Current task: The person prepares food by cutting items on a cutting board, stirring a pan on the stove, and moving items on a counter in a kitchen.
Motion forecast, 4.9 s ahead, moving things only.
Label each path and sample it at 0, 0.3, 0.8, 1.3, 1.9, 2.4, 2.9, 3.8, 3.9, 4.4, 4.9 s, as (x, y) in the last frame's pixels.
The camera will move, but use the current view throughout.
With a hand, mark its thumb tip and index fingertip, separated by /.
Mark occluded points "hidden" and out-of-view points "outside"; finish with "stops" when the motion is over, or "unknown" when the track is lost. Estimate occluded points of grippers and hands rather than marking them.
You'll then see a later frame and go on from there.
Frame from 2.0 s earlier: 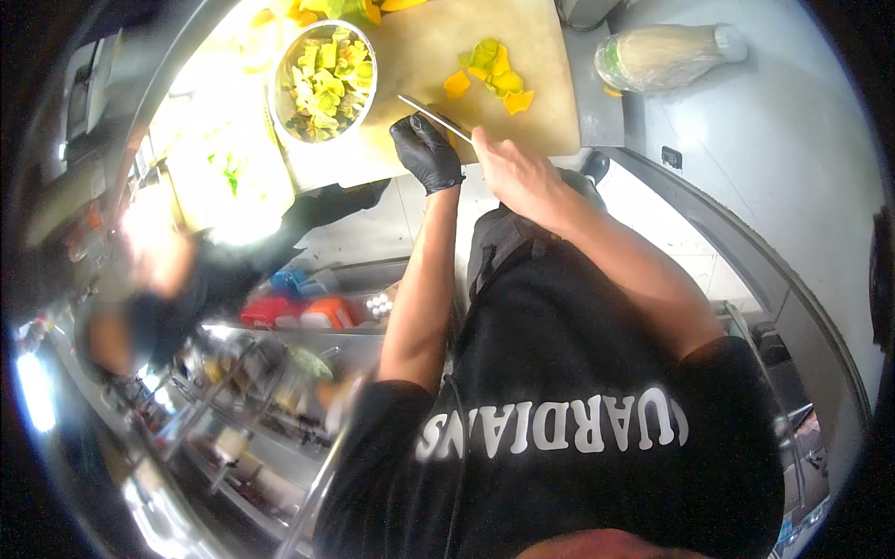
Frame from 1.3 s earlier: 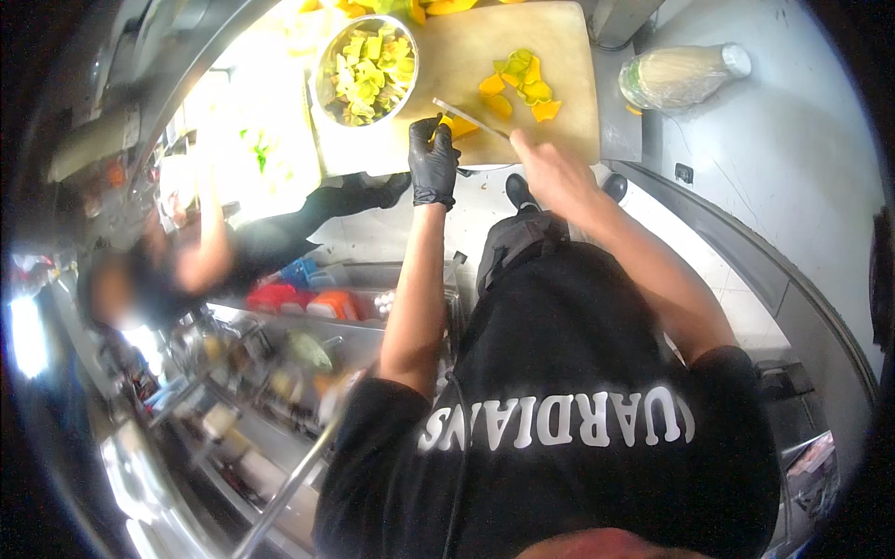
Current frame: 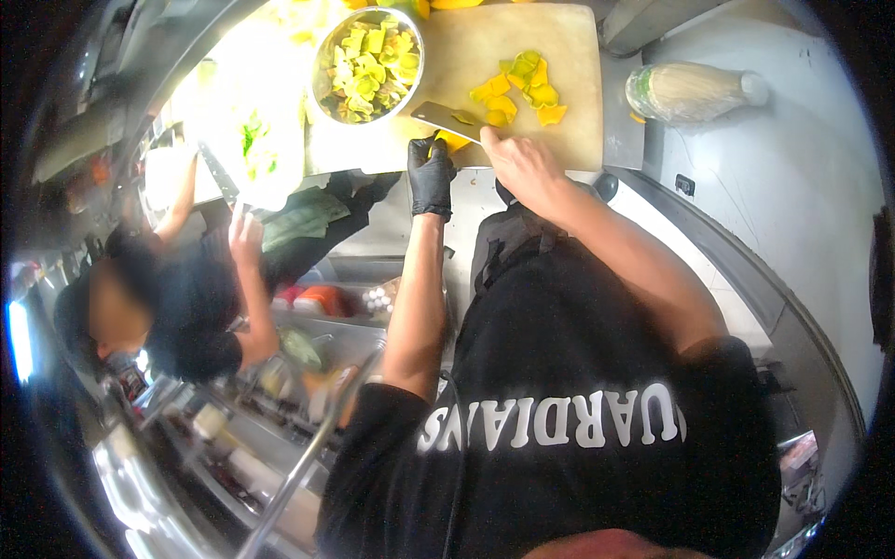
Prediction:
cleaver knife: (447, 120) (480, 94) (475, 127) (465, 107) (499, 86) (486, 64) (519, 91) (518, 90) (523, 87) (502, 94) (481, 87)
pumpkin wedge with greenish rind: hidden hidden hidden hidden hidden hidden (311, 179) (480, 104) (486, 105) (486, 111) (485, 113)
left hand: (440, 139)/(437, 139) (430, 144)/(432, 136) (434, 140)/(436, 130) (364, 18)/(360, 13) (304, 115)/(314, 115) (316, 98)/(324, 109) (326, 173)/(304, 187) (486, 133)/(451, 107) (490, 138)/(457, 104) (480, 131)/(450, 105) (481, 132)/(454, 115)
right hand: (501, 154)/(494, 137) (526, 123)/(524, 110) (533, 169)/(525, 148) (517, 145)/(515, 134) (538, 115)/(542, 89) (532, 105)/(536, 85) (556, 126)/(560, 110) (554, 138)/(562, 131) (557, 138)/(566, 131) (543, 143)/(548, 134) (524, 140)/(530, 131)

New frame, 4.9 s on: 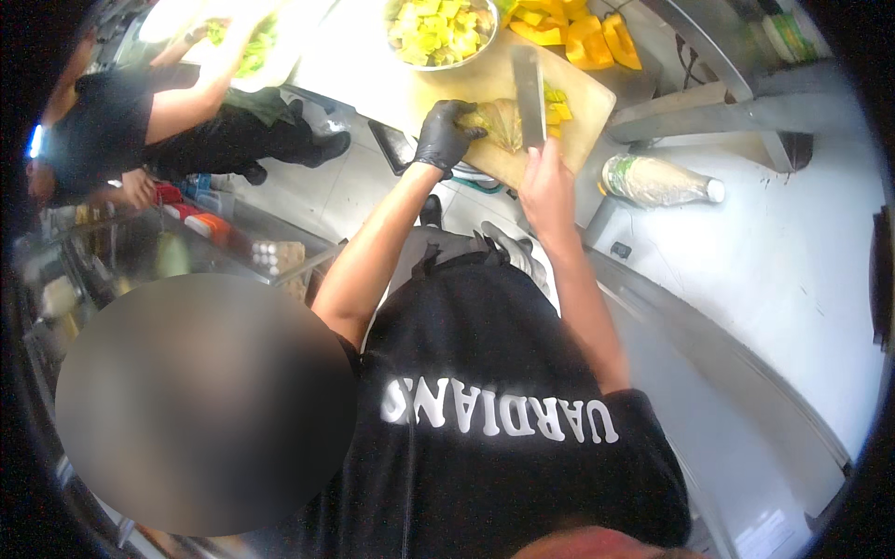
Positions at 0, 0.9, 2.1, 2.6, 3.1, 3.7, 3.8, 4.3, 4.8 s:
cleaver knife: (529, 96) (503, 132) (504, 136) (503, 119) (501, 105) (507, 126) (504, 124) (504, 126) (510, 116)
pumpkin wedge with greenish rind: (495, 123) (475, 121) (470, 120) (477, 127) (478, 129) (469, 112) (471, 111) (471, 110) (481, 109)
left hand: (482, 134)/(469, 110) (484, 114)/(467, 104) (482, 102)/(465, 100) (480, 101)/(464, 102) (483, 101)/(472, 95) (483, 115)/(463, 96) (482, 107)/(465, 91) (488, 104)/(466, 91) (496, 107)/(480, 88)
right hand: (534, 150)/(538, 149) (519, 180)/(527, 174) (525, 197)/(529, 188) (524, 178)/(526, 168) (515, 159)/(518, 151) (516, 175)/(519, 169) (514, 181)/(517, 173) (513, 188)/(516, 181) (514, 170)/(518, 163)

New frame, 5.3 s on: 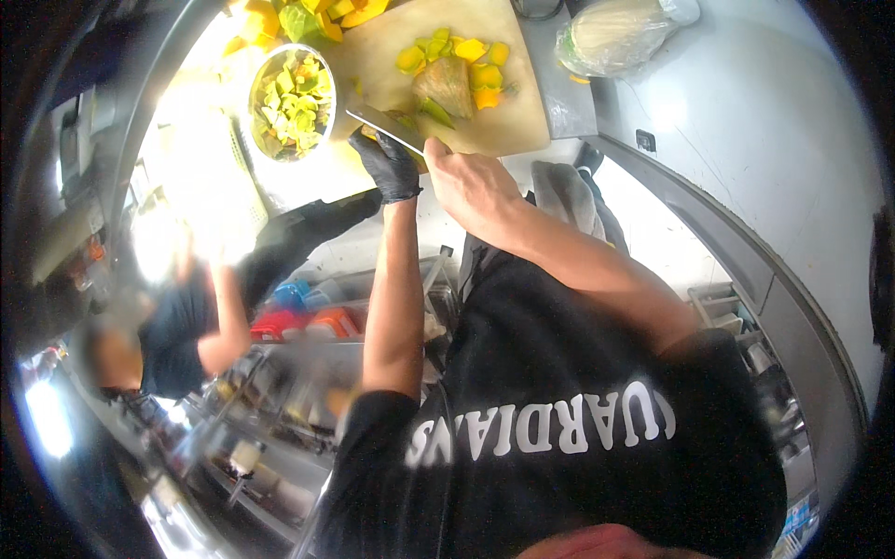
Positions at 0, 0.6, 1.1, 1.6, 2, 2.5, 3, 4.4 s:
cleaver knife: (386, 127) (391, 109) (395, 121) (404, 109) (412, 100) (407, 141) (388, 136) (388, 166)
pumpkin wedge with greenish rind: (378, 136) (388, 127) (383, 131) (395, 129) (394, 127) (418, 161) (423, 157) hidden
left hand: (383, 125)/(369, 122) (393, 123)/(376, 119) (397, 131)/(382, 123) (398, 128)/(383, 122) (357, 125)/(364, 120) (378, 126)/(395, 117) (377, 133)/(390, 120) (392, 157)/(392, 149)
right hand: (444, 169)/(448, 163) (441, 148)/(443, 139) (456, 162)/(457, 152) (463, 157)/(460, 137) (452, 140)/(449, 130) (488, 173)/(455, 136) (472, 168)/(440, 132) (465, 186)/(453, 164)

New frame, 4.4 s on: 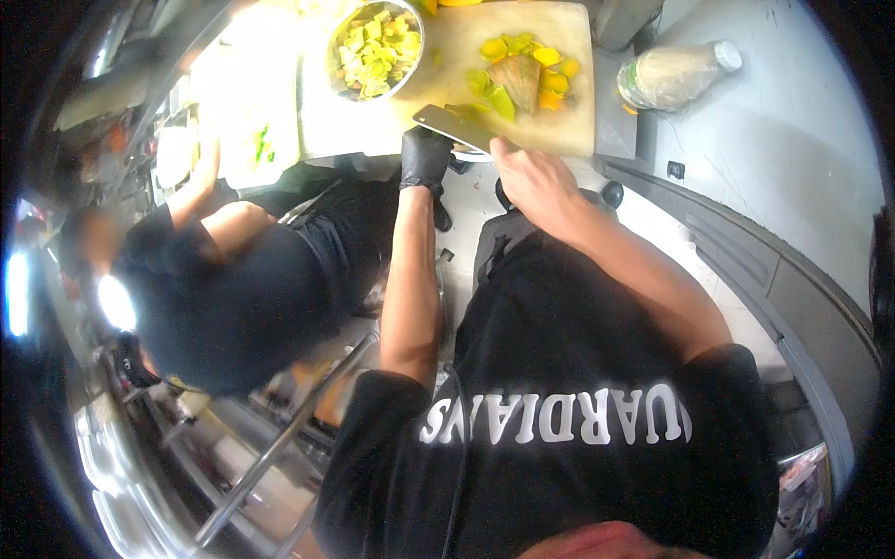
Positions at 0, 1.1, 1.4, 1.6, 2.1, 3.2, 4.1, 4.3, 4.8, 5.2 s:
cleaver knife: (453, 127) (445, 129) (447, 130) (459, 139) (460, 115) (459, 116) (465, 110) (455, 124) (467, 135) (491, 97)
pumpkin wedge with greenish rind: hidden (459, 147) (462, 144) (464, 142) (468, 136) (462, 135) outside outside hidden hidden
pumpkin wedge with tan rind: (517, 80) (517, 80) (517, 80) (517, 80) (517, 80) (517, 80) (517, 80) (517, 80) (472, 64) (426, 73)
left hand: (451, 127)/(453, 121) (469, 153)/(462, 143) (485, 144)/(461, 131) (480, 145)/(462, 130) (477, 147)/(451, 126) (480, 138)/(459, 128) (437, 6)/outside outside (476, 45)/(478, 43) (407, 57)/(427, 47)
right hand: (516, 167)/(511, 145) (491, 158)/(493, 149) (499, 160)/(501, 154) (515, 166)/(520, 158) (511, 143)/(511, 134) (513, 151)/(510, 137) (514, 146)/(508, 127) (506, 151)/(501, 133) (494, 146)/(496, 145) (518, 121)/(524, 116)

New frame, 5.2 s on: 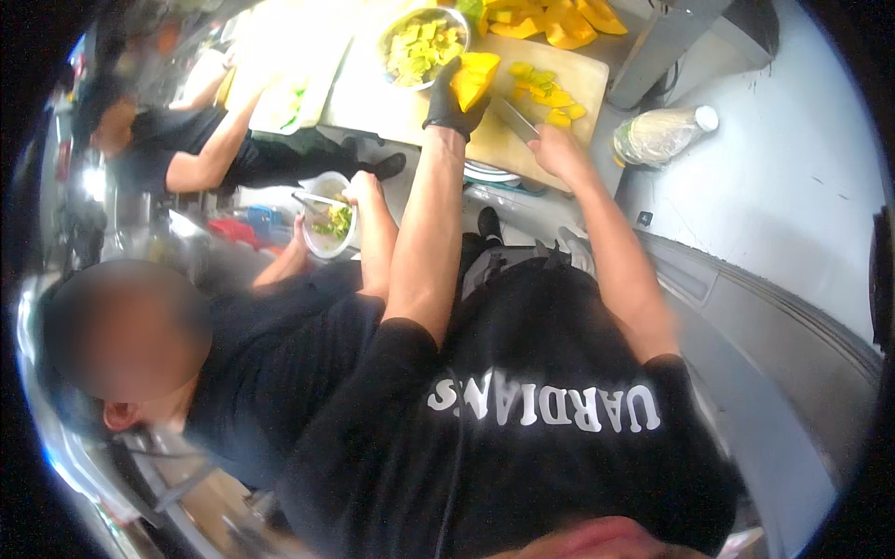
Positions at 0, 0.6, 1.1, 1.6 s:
cleaver knife: (516, 119) (510, 129) (489, 127) (480, 126)
pumpkin wedge with tan rind: (473, 78) (457, 116) stops
left hand: (461, 60)/(477, 59) (434, 91)/(464, 87) (449, 90)/(445, 93) (465, 112)/(449, 110)
right hand: (535, 145)/(540, 143) (521, 170)/(526, 165) (510, 169)/(516, 160) (514, 167)/(516, 159)

